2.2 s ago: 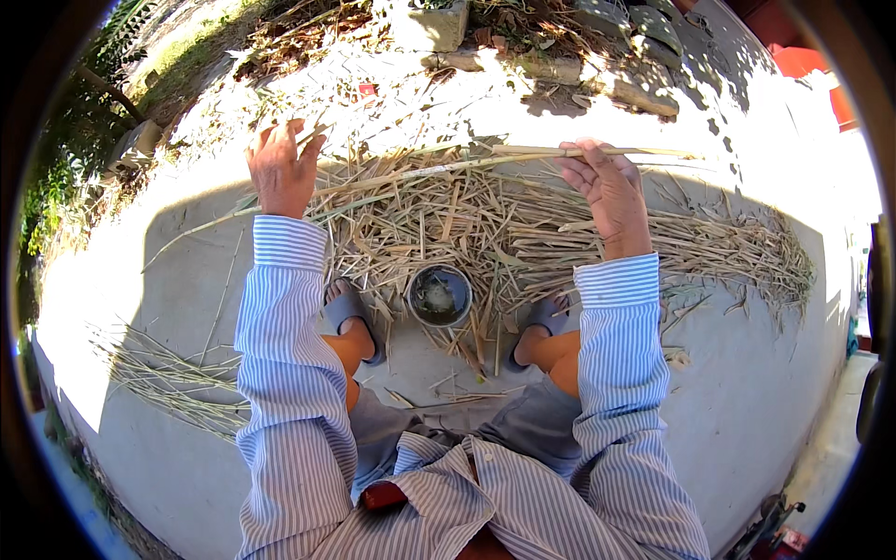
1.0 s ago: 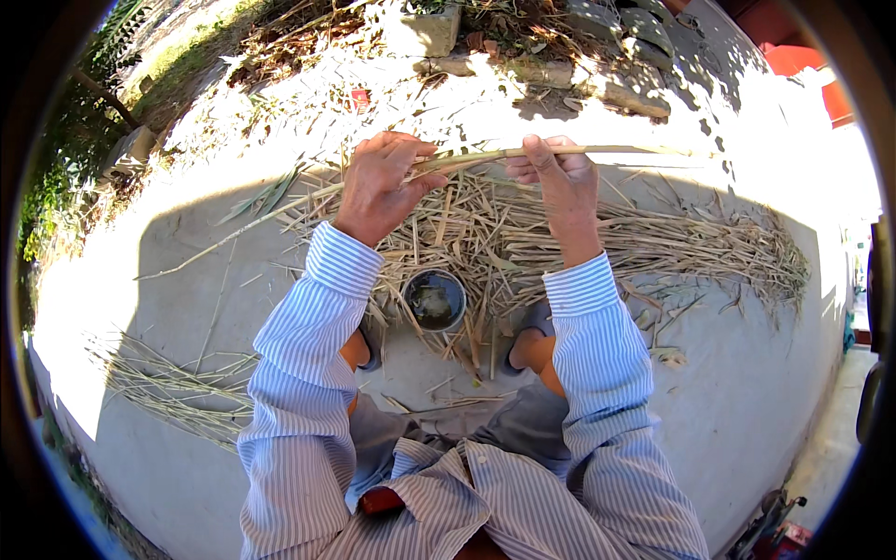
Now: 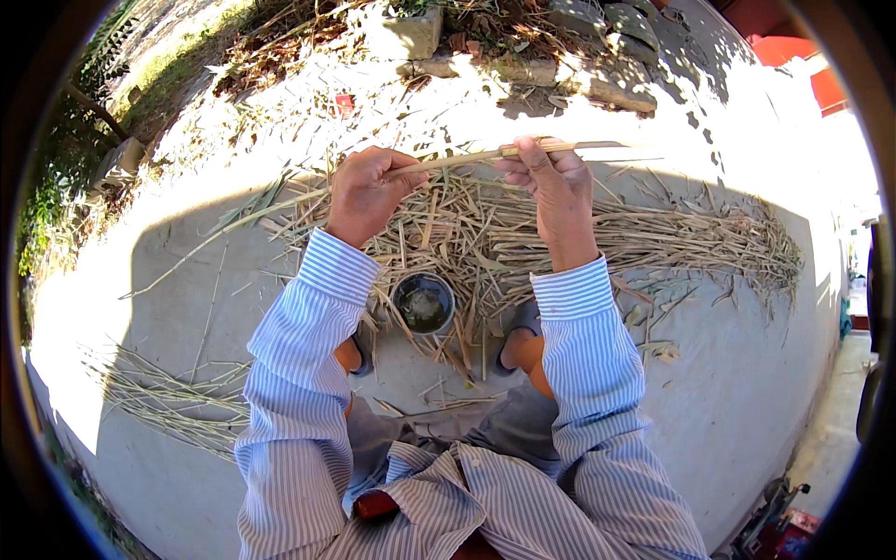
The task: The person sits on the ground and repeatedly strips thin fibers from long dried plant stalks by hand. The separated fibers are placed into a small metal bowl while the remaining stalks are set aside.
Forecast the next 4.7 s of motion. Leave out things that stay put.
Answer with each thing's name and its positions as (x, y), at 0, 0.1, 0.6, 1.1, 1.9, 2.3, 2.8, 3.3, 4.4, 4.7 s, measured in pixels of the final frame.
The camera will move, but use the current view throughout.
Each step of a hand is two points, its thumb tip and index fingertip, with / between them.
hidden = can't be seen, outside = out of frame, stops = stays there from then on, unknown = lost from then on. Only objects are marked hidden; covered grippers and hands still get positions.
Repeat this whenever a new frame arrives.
long dried reed stalk: (417, 168) (412, 172) (388, 177) (401, 172) (393, 171) (389, 173) (396, 169) (391, 183) (404, 177) (394, 181)
left hand: (416, 170)/(410, 162) (365, 137)/(363, 137) (368, 189)/(355, 182) (393, 184)/(381, 176) (295, 130)/(298, 131) (295, 163)/(287, 151) (385, 181)/(381, 172) (350, 153)/(341, 150) (407, 189)/(396, 179) (416, 185)/(408, 173)
right hand: (527, 140)/(516, 141) (536, 142)/(525, 145) (544, 137)/(532, 141) (531, 137)/(516, 142) (548, 142)/(537, 144) (558, 144)/(552, 146) (574, 141)/(566, 146) (585, 142)/(576, 147) (516, 140)/(506, 147) (516, 143)/(504, 144)

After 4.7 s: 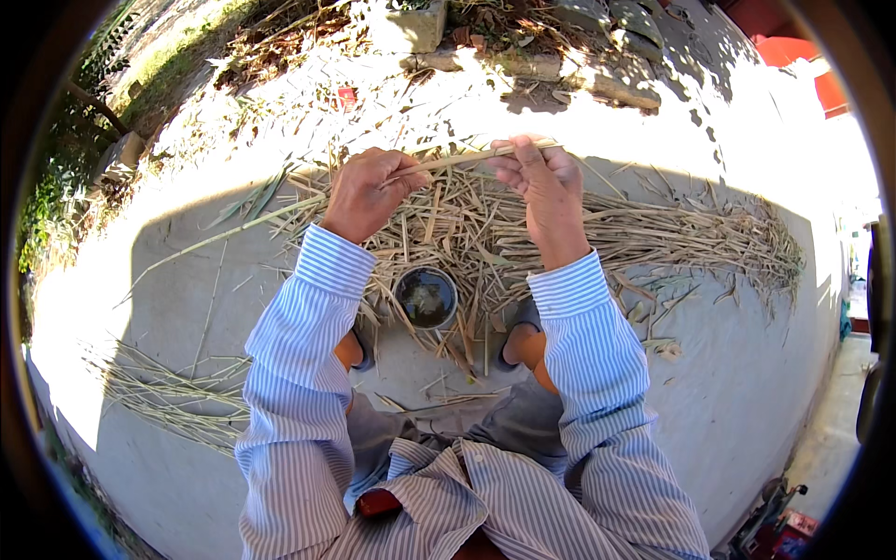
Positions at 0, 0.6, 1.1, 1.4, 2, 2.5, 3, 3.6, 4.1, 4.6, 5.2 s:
long dried reed stalk: (400, 174) (373, 166) (382, 169) (364, 169) (372, 168) (330, 183) (318, 180) (307, 202) (260, 221) (226, 253) (195, 376)
left hand: (422, 179)/(414, 166) (273, 134)/(261, 138) (380, 179)/(374, 172) (328, 128)/(331, 129) (372, 174)/(355, 170) (439, 168)/(424, 164) (427, 163)/(412, 158) (430, 152)/(426, 151) (424, 177)/(409, 172) (290, 262)/(284, 244) (229, 425)/(222, 414)
right hand: (525, 137)/(511, 138) (549, 135)/(534, 139) (550, 132)/(537, 139) (558, 129)/(540, 141) (544, 129)/(532, 142) (481, 150)/(474, 163) (480, 158)/(491, 163) (478, 154)/(471, 150) (463, 167)/(462, 161) (405, 209)/(407, 195) (471, 179)/(470, 162)

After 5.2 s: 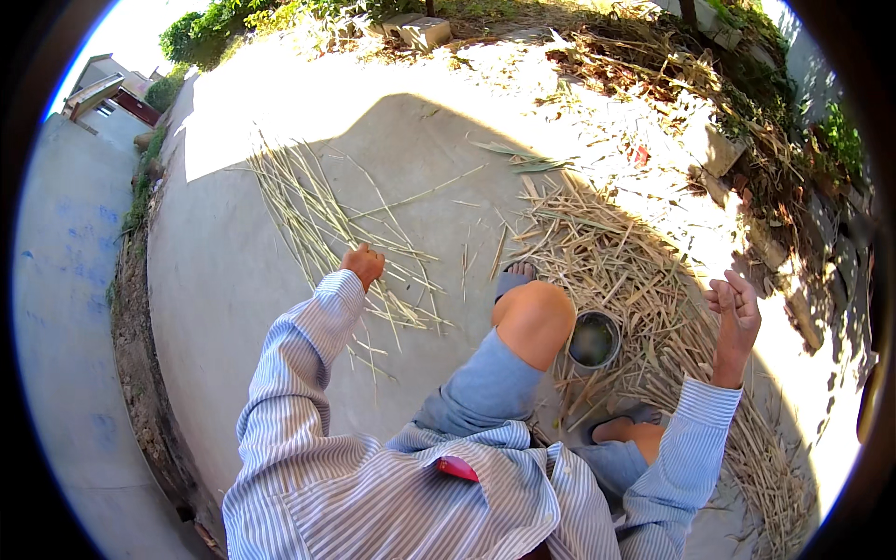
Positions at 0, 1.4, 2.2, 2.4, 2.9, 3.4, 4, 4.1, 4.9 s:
long dried reed stalk: hidden hidden hidden (707, 450) (714, 462) (724, 473) (822, 483) (825, 410) (692, 271)
left hand: (368, 273)/(372, 261) (680, 324)/(679, 317) (637, 335)/(645, 326) (634, 332)/(641, 323) (628, 334)/(637, 322) (629, 337)/(641, 327) (708, 332)/(720, 308) (735, 343)/(757, 308) (698, 232)/(688, 223)
right hand: (726, 283)/(727, 274) (678, 428)/(675, 430) (702, 436)/(701, 435) (708, 443)/(709, 441) (723, 463)/(721, 458) (726, 467)/(719, 464) unknown

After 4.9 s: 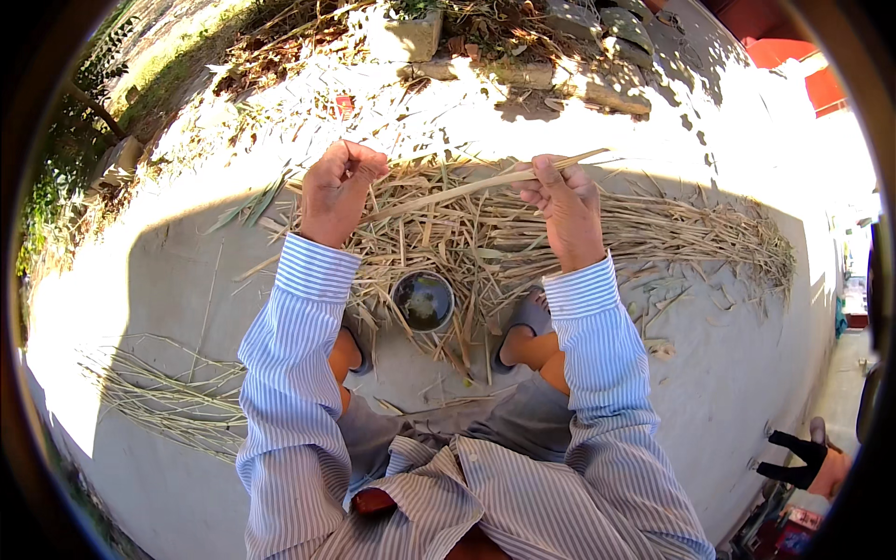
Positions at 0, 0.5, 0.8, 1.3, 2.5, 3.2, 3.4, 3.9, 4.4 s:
long dried reed stalk: (427, 200) (413, 191) (421, 179) (445, 172) (413, 189) (426, 179) (441, 169) (422, 168) (409, 175)
left hand: (392, 165)/(379, 163) (400, 157)/(393, 158) (400, 172)/(381, 163) (397, 194)/(391, 180) (390, 172)/(385, 169) (356, 146)/(331, 141) (427, 179)/(411, 161) (412, 178)/(401, 167) (384, 149)/(382, 151)
right hand: (544, 159)/(533, 164) (545, 152)/(538, 159) (546, 151)/(535, 158) (530, 148)/(516, 152) (532, 144)/(521, 155) (548, 146)/(538, 155) (506, 148)/(497, 157) (529, 146)/(517, 155) (528, 148)/(521, 158)

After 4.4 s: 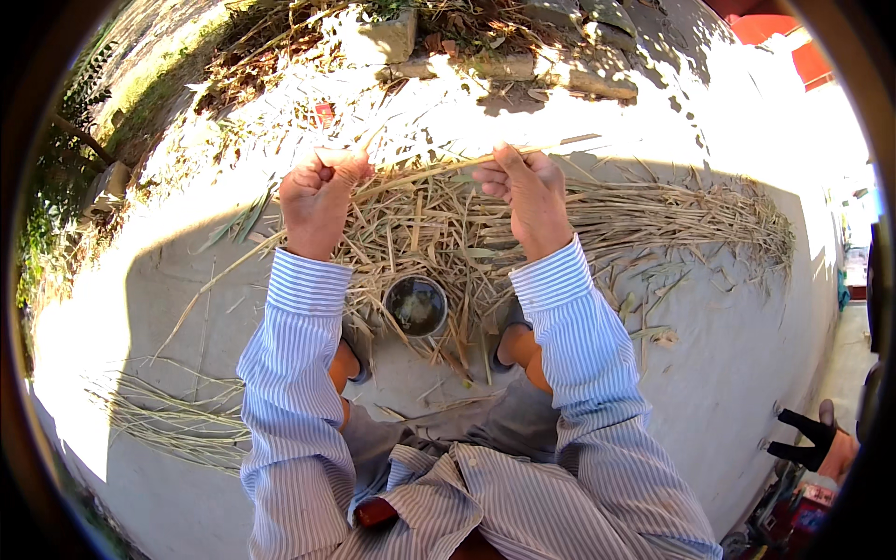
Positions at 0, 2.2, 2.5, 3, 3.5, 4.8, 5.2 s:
long dried reed stalk: (385, 182) (376, 181) (375, 180) (370, 183) (389, 189) (406, 170) (372, 162)
left hand: (357, 159)/(355, 160) (382, 198)/(374, 182) (321, 158)/(309, 156) (327, 208)/(317, 200) (404, 192)/(402, 185) (416, 182)/(400, 173) (412, 170)/(401, 153)
right hand: (506, 144)/(500, 155) (508, 141)/(494, 153) (506, 139)/(488, 148) (530, 135)/(518, 143) (495, 142)/(479, 154) (501, 141)/(486, 150) (501, 142)/(488, 152)

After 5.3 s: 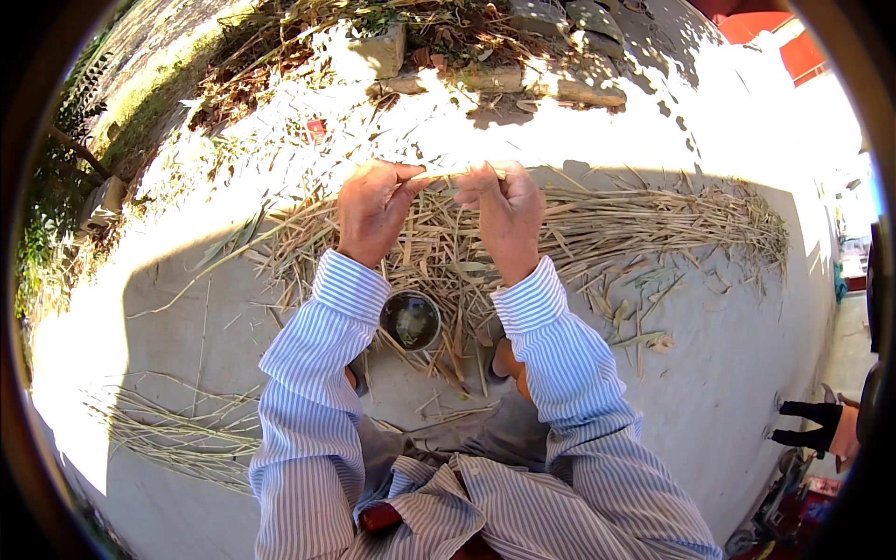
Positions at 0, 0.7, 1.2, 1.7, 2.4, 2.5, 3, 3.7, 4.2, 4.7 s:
long dried reed stalk: (336, 197) (331, 209) (336, 213) (323, 229) (283, 254) (283, 256) (192, 352) hidden hidden hidden
left hand: (421, 182)/(414, 173) (395, 196)/(386, 194) (374, 208)/(355, 207) (373, 180)/(372, 185) (382, 233)/(380, 214) (371, 245)/(367, 223) (219, 356)/(216, 345) (243, 364)/(231, 357) (414, 302)/(409, 291) (426, 314)/(427, 298)
right hand: (480, 164)/(475, 174) (517, 158)/(503, 167) (506, 159)/(495, 169) (480, 162)/(473, 173) (528, 153)/(521, 159) (546, 150)/(538, 155) (509, 153)/(505, 153) (551, 261)/(546, 263) (555, 285)/(552, 287) (585, 257)/(579, 263)

